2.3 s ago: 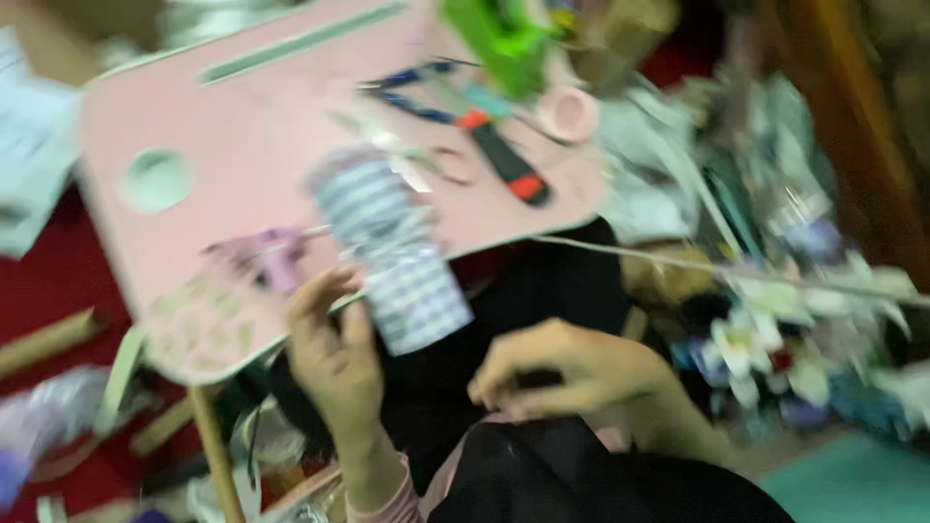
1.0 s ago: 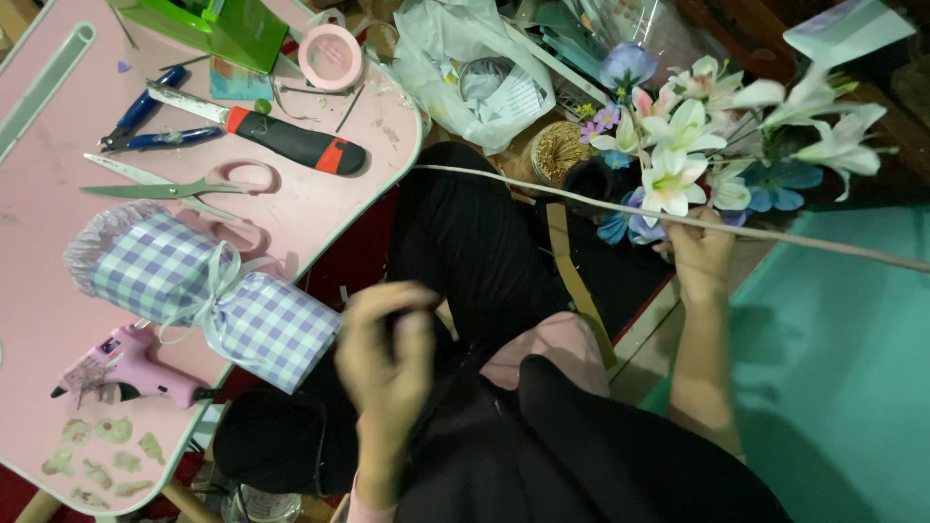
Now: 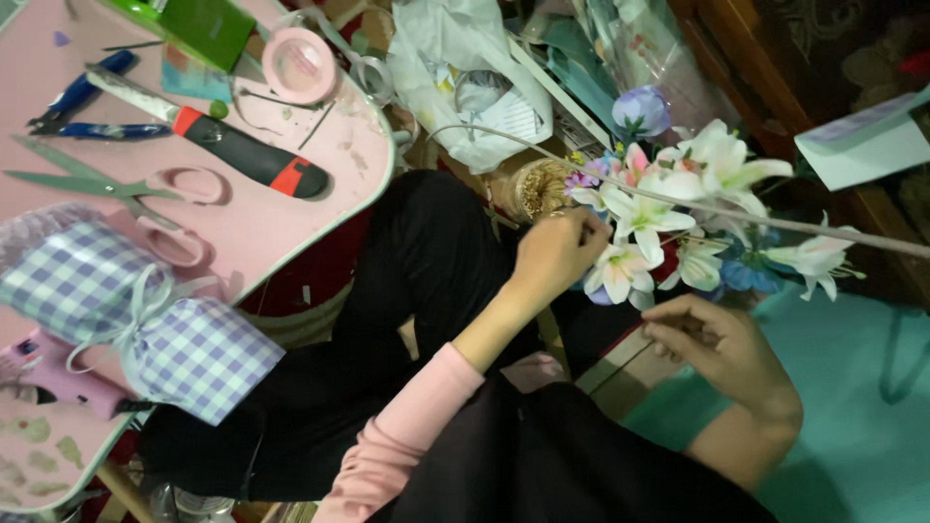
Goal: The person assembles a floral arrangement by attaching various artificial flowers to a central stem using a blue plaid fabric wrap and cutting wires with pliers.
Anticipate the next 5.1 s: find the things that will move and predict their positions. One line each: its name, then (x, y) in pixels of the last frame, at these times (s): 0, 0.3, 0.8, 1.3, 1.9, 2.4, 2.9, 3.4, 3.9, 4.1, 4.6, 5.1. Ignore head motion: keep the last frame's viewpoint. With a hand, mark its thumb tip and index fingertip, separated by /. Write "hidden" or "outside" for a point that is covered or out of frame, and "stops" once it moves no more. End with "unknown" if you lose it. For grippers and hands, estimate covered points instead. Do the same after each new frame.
purple artificial rose on a stem: (641, 113) (646, 91) (597, 69) (549, 199) (369, 235) (274, 204) (258, 266) (292, 287) (349, 300) (382, 305) (372, 298) (362, 270)
left hand: (600, 231)/(597, 237) (578, 239)/(575, 246) (559, 240)/(563, 237) (432, 360)/(430, 366) outside (132, 508)/(74, 504) (67, 507)/(43, 516) (98, 522)/(104, 522) outside outside outside outside
right hand: (655, 332)/(643, 323) (650, 339)/(636, 325) (533, 306)/(549, 274) (584, 276)/(608, 226) (299, 397)/(263, 328) (85, 482)/(76, 458) (144, 453)/(133, 450) (95, 490)/(87, 456) (178, 467)/(182, 462) (247, 450)/(245, 449) (288, 463)/(293, 466) (307, 491)/(304, 456)

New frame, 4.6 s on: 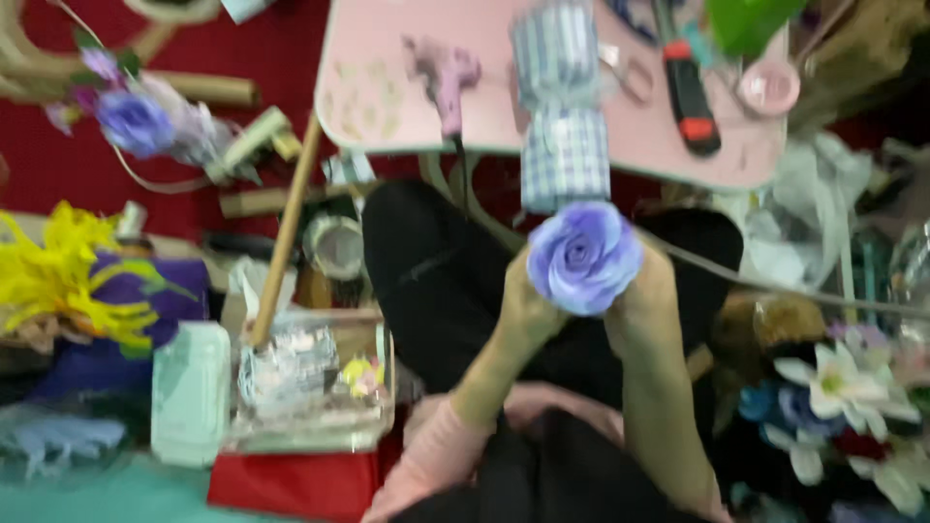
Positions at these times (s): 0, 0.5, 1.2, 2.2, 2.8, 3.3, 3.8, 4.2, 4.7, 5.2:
purple artificial rose on a stem: (584, 257) (607, 236) (586, 242) (583, 234) (560, 235) (589, 271) (593, 267) (597, 270) (569, 245) (704, 88)
left hand: (582, 279)/(581, 266) (584, 237)/(584, 243) (561, 237)/(566, 240) (563, 240)/(555, 248) (557, 251)/(550, 247) (582, 277)/(579, 263) (584, 268)/(580, 254) (587, 271)/(578, 267) (565, 257)/(555, 248) (504, 119)/(502, 119)
right hand: (604, 244)/(593, 252) (636, 263)/(639, 246) (637, 246)/(627, 239) (626, 255)/(591, 256) (586, 269)/(578, 265) (616, 260)/(597, 267) (645, 241)/(625, 247) (649, 261)/(646, 240) (572, 276)/(563, 265) (637, 209)/(622, 203)

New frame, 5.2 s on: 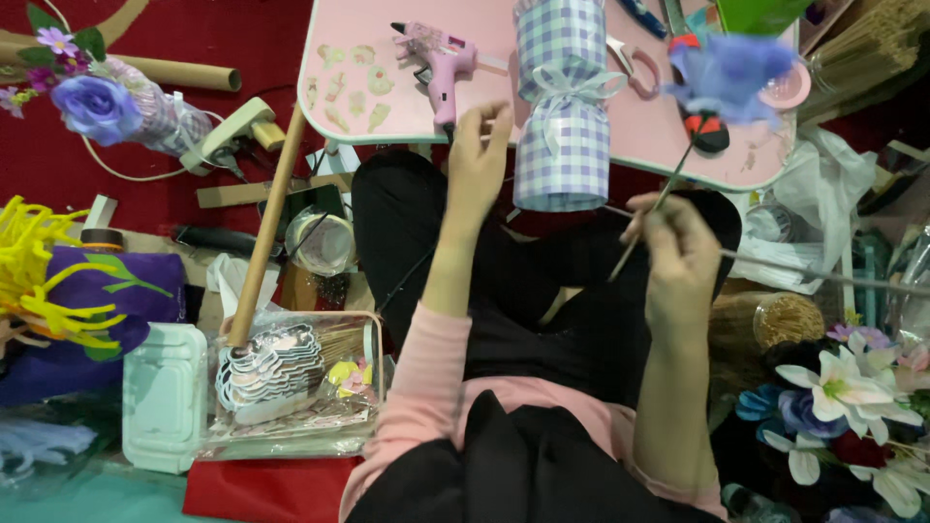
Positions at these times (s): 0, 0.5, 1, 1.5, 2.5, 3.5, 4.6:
purple artificial rose on a stem: (729, 80) (673, 21) (666, 149) (834, 132) (691, 216) (670, 255) (661, 286)
blue plaid bouquet wrap with bow: (561, 94) (575, 99) (552, 199) (569, 255) (551, 254) (553, 243) (552, 242)
left hand: (508, 109)/(504, 109) (571, 80)/(539, 114) (569, 224)/(532, 164) (554, 272)/(517, 200) (578, 278)/(561, 203) (567, 276)/(536, 225) (568, 271)/(535, 211)
right hand: (649, 211)/(633, 204) (637, 160)/(631, 164) (647, 258)/(628, 262) (754, 257)/(768, 258) (654, 242)/(687, 171) (626, 289)/(732, 199) (775, 269)/(787, 224)

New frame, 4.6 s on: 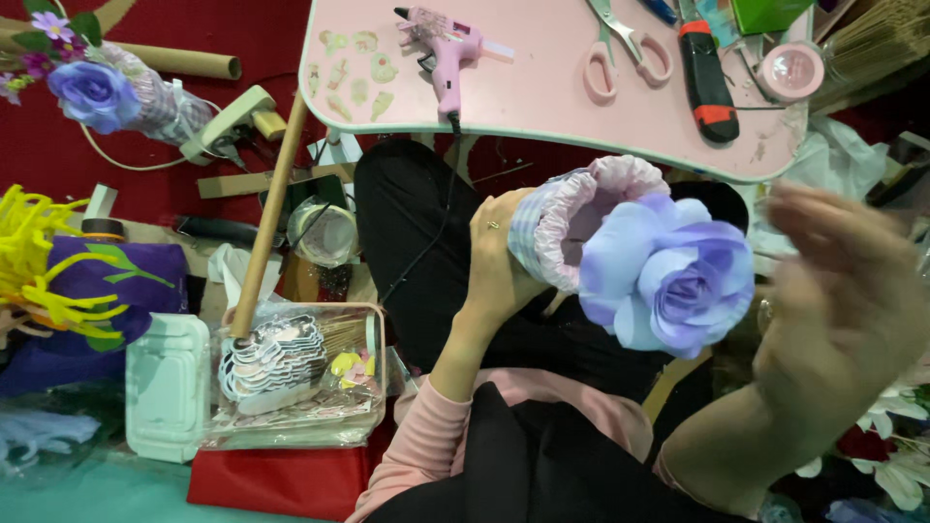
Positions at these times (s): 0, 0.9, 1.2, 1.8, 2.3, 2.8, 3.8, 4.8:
purple artificial rose on a stem: (668, 275) (669, 256) (671, 243) (639, 281) (605, 287) (606, 266) (668, 225) (659, 266)
left hand: (574, 260)/(540, 198) (593, 271)/(556, 207) (594, 272)/(562, 213) (574, 249)/(542, 204) (580, 257)/(545, 207) (586, 262)/(546, 209) (593, 275)/(563, 217) (595, 266)/(569, 208)
right hand: (788, 256)/(803, 210) (729, 338)/(842, 277) (663, 289)/(695, 208) (713, 288)/(733, 267) (667, 283)/(663, 267) (658, 287)/(644, 281) (633, 235)/(678, 169) (658, 294)/(668, 260)

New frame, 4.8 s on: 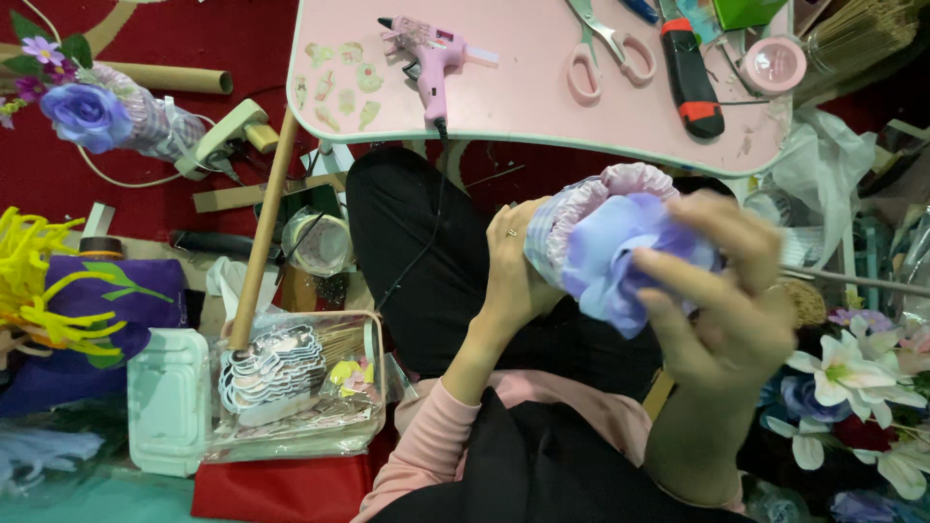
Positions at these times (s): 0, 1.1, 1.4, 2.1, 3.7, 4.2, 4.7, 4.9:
purple artificial rose on a stem: (634, 261) (559, 140) (568, 143) (612, 153) stops
blue plaid bouquet wrap with bow: (557, 235) (562, 223) (570, 226) stops
sprig of small purple and magenta flowers: (860, 318) (860, 318) (860, 318) outside outside (731, 287) (679, 317) (693, 372)
left hand: (583, 264)/(555, 207) (562, 246)/(539, 197) (573, 246)/(544, 200) (521, 263)/(515, 228) (789, 406)/(809, 429) (547, 349)/(570, 355) (503, 316)/(513, 311) (517, 303)/(529, 290)
right hand: (640, 289)/(648, 256) outside/(726, 498) (895, 331)/(883, 335) outside unknown

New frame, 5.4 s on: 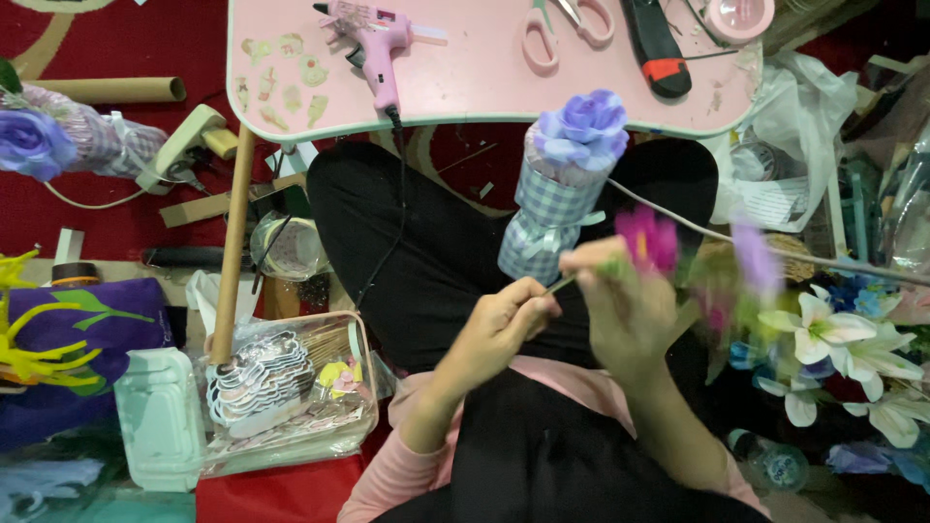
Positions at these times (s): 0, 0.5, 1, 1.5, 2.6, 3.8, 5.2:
sprig of small purple and magenta flowers: (690, 261) (643, 28) (452, 63) (444, 45) outside outside (358, 39)
blue-handled pliers: hidden hidden hidden hidden (648, 11) (568, 6) (568, 6)
left hand: (545, 300)/(559, 315) (548, 261)/(572, 286) (468, 232)/(490, 215) (461, 226)/(464, 206) (468, 203)/(465, 200) (545, 244)/(521, 217) (474, 200)/(482, 204)
right hand: (575, 258)/(567, 250) (596, 122)/(577, 129) (630, 62)/(600, 42) outside (655, 19)/outside (526, 186)/(535, 174) (520, 205)/(514, 211)

